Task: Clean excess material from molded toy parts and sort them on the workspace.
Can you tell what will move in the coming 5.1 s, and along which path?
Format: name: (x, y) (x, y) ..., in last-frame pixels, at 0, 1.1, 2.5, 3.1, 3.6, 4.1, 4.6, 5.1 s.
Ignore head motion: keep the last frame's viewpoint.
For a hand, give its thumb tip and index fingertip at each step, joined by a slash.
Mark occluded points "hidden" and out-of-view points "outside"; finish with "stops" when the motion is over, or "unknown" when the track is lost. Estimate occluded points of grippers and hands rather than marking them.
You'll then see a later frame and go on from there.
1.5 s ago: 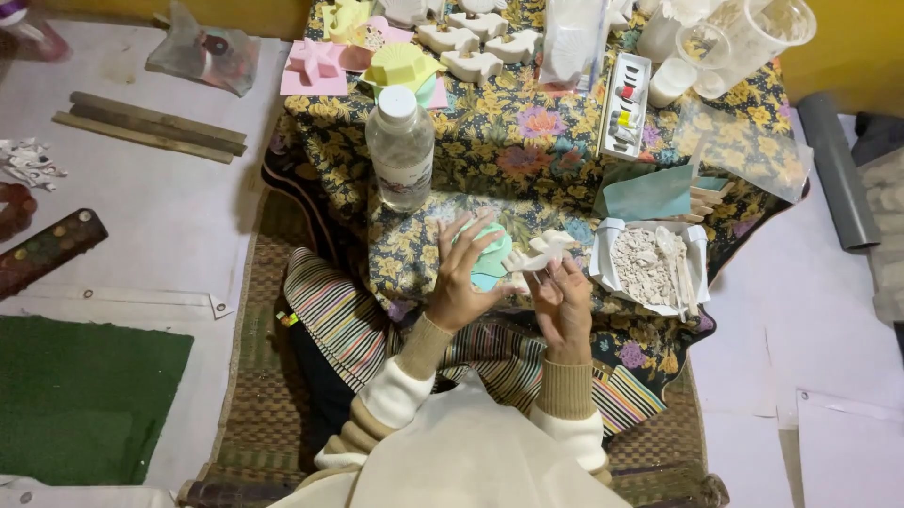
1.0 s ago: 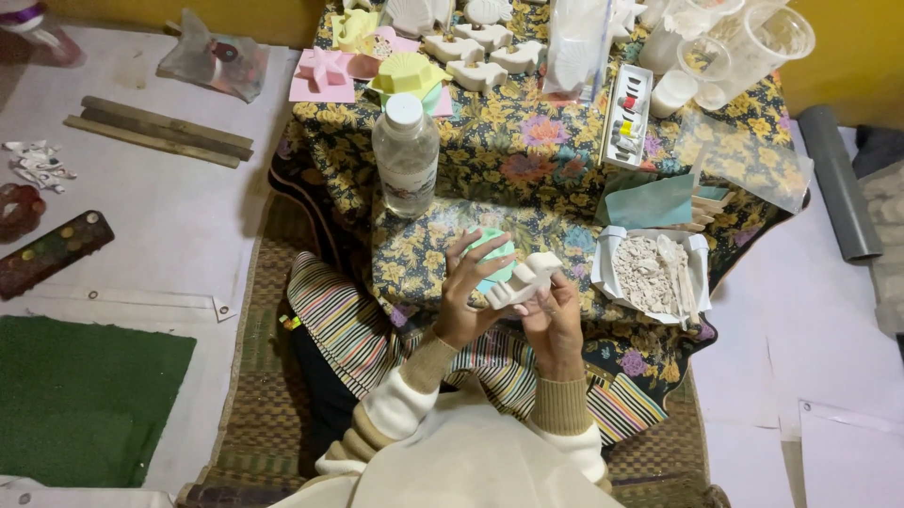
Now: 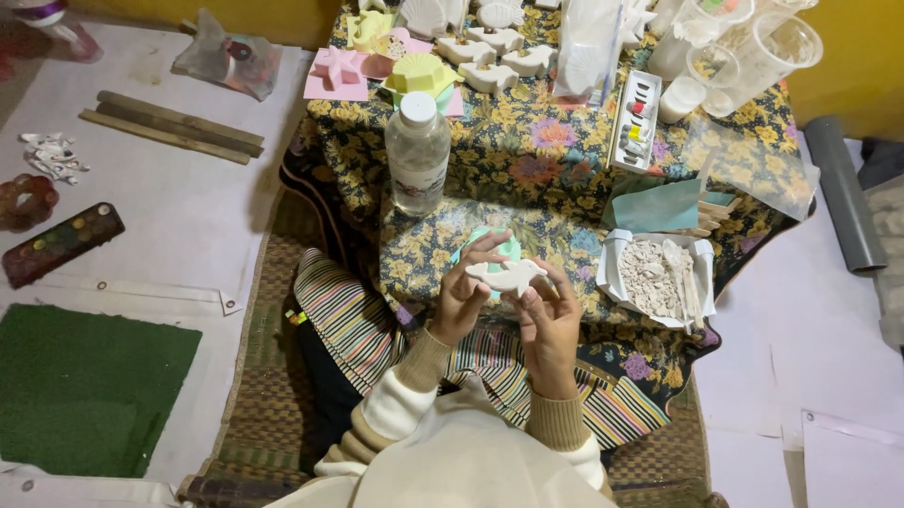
left hand: (484, 287)/(510, 258) (508, 268)/(505, 259) (505, 283)/(507, 258) (503, 275)/(506, 264) (500, 276)/(493, 259) (508, 283)/(499, 261) (518, 294)/(504, 271) (510, 287)/(497, 264)
right hand: (528, 289)/(537, 259) (539, 276)/(537, 276) (521, 300)/(546, 264) (519, 302)/(548, 270) (561, 286)/(582, 264) (590, 278)/(581, 284) (597, 279)/(586, 285) (586, 282)/(578, 268)

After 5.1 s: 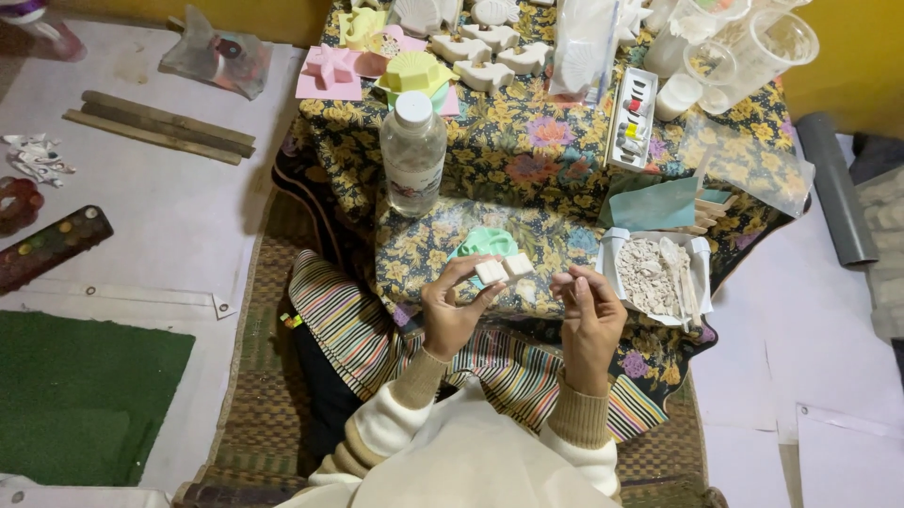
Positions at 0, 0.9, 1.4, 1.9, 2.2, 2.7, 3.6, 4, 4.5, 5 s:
white plaster dolphin figure: (503, 268) (479, 257) (486, 260) (485, 263) (513, 208) (534, 170) (564, 221) (604, 235) (599, 238) (542, 251)
left hand: (503, 285)/(490, 263) (464, 257)/(463, 253) (469, 258)/(472, 256) (486, 260)/(482, 255) (463, 238)/(446, 212) (461, 234)/(454, 245) (478, 235)/(460, 211) (476, 236)/(461, 215) (518, 248)/(512, 229) (541, 256)/(538, 235)
right hand: (579, 279)/(571, 266) (571, 279)/(567, 287) (579, 275)/(564, 279) (497, 277)/(506, 243) (514, 222)/(531, 192) (545, 183)/(521, 154) (568, 238)/(571, 216) (606, 253)/(616, 234) (578, 252)/(592, 238) (547, 270)/(584, 223)

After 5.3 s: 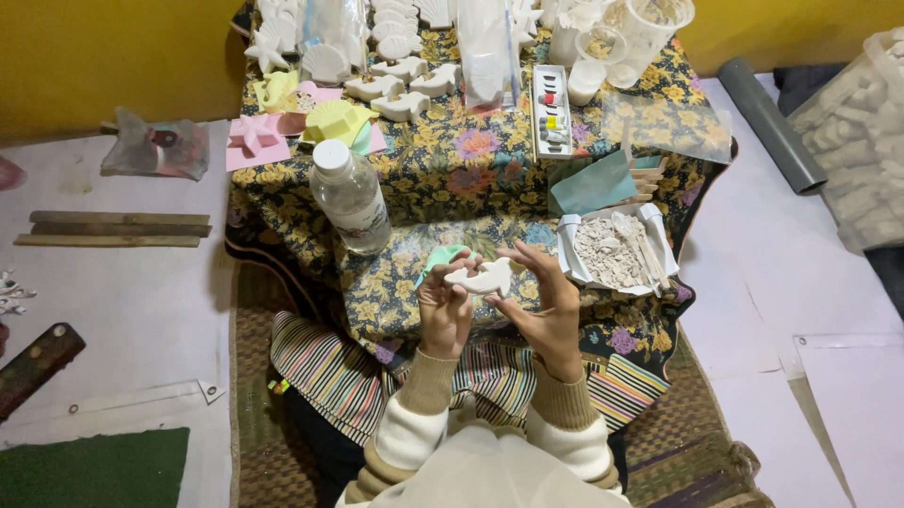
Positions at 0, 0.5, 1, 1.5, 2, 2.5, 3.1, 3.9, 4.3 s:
white plaster dolphin figure: (482, 278) (498, 278) (485, 275) (484, 287) (488, 289) (471, 275) (462, 268) stops
left hand: (460, 287)/(462, 265) (480, 299)/(485, 266) (491, 289)/(478, 268) (497, 301)/(475, 284) (497, 303)/(478, 290) (479, 288)/(458, 277) (464, 269)/(452, 266) stops
right hand: (487, 295)/(520, 239) (496, 297)/(562, 240) (504, 316)/(536, 252) (531, 312)/(512, 261) (554, 294)/(511, 257) (532, 256)/(539, 269) (471, 296)/(497, 236) (558, 215)/(570, 197) (550, 186)/(578, 173)

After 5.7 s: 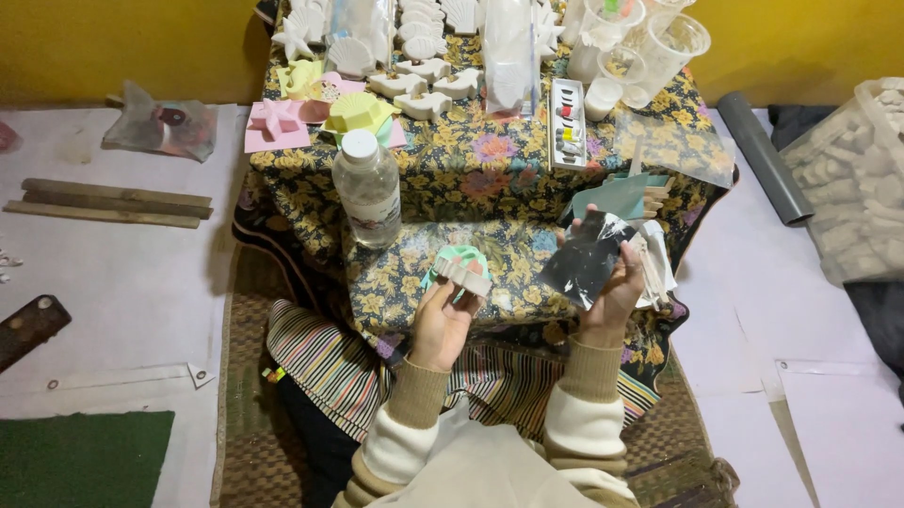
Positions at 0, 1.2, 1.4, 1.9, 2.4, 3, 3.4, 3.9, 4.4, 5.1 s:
white plaster dolphin figure: (465, 274) (490, 292) (491, 291) (486, 295) (485, 300) (487, 300) (484, 299) (493, 302) (501, 292) (503, 295)
black sandpaper piece with teal backing: (586, 258) (536, 285) (534, 287) (535, 300) (529, 304) (535, 299) (531, 300) (539, 296) (538, 286) (530, 287)
left hand: (450, 278)/(457, 264) (481, 288)/(491, 263) (483, 287)/(490, 263) (492, 296)/(486, 267) (497, 301)/(485, 271) (494, 294)/(487, 273) (491, 293)/(486, 273) (504, 310)/(493, 268) (511, 317)/(491, 271) (511, 317)/(494, 270)
right hand: (622, 244)/(604, 224) (560, 255)/(531, 248) (552, 258)/(528, 254) (532, 280)/(538, 279) (538, 278)/(538, 281) (559, 265)/(524, 252) (557, 272)/(542, 262) (550, 285)/(550, 290) (530, 293)/(532, 296) (528, 296)/(522, 302)

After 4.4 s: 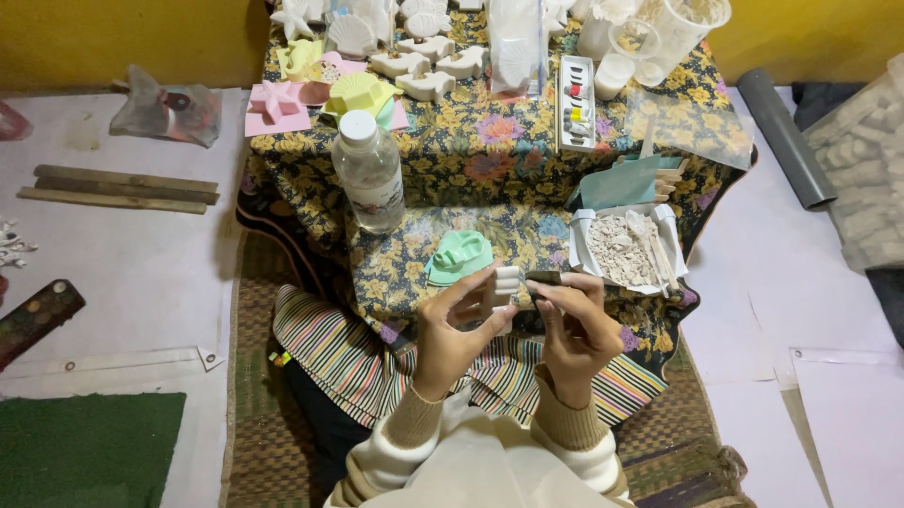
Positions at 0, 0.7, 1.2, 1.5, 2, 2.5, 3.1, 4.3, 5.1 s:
white plaster dolphin figure: (506, 286) (507, 290) (505, 287) (508, 289) (508, 290) (515, 295) (516, 295) (516, 301) (517, 306)
black sandpaper piece with teal backing: (542, 284) (536, 286) (543, 288) (545, 288) (548, 287) (549, 288) (555, 285) (562, 290) (555, 304)
left hand: (516, 312)/(496, 264) (515, 313)/(498, 265) (514, 312)/(494, 263) (517, 314)/(499, 265) (517, 315)/(499, 265) (521, 319)/(506, 270) (521, 322)/(507, 270) (520, 320)/(516, 277) (515, 326)/(518, 294)
right hand: (536, 288)/(537, 292) (534, 292)/(527, 298) (541, 296)/(536, 301) (539, 299)/(535, 305) (546, 291)/(539, 296) (544, 293)/(534, 299) (552, 290)/(541, 297) (561, 303)/(556, 311) (557, 314)/(550, 326)

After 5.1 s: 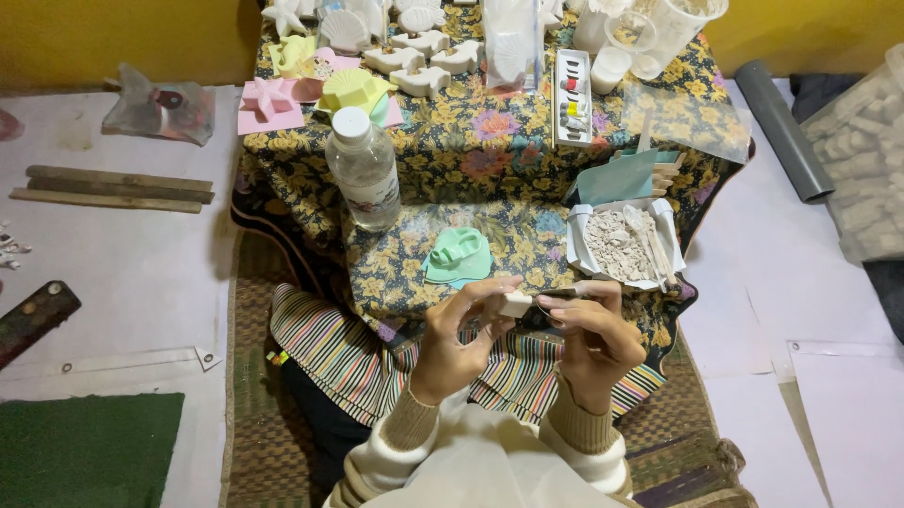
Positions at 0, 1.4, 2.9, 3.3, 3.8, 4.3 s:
white plaster dolphin figure: (513, 303) (514, 302) (491, 289) (483, 284) (490, 287) (491, 297)
black sandpaper piece with teal backing: (551, 301) (546, 308) (557, 288) (560, 293) (548, 297) (529, 321)
left hand: (512, 323)/(514, 292) (516, 323)/(512, 285) (494, 302)/(483, 265) (463, 276)/(470, 262) (486, 297)/(495, 298) (493, 314)/(504, 325)
right hand: (554, 311)/(546, 323) (543, 321)/(540, 332) (560, 301)/(554, 309) (561, 284)/(560, 287) (549, 309)/(548, 314) (531, 347)/(527, 351)

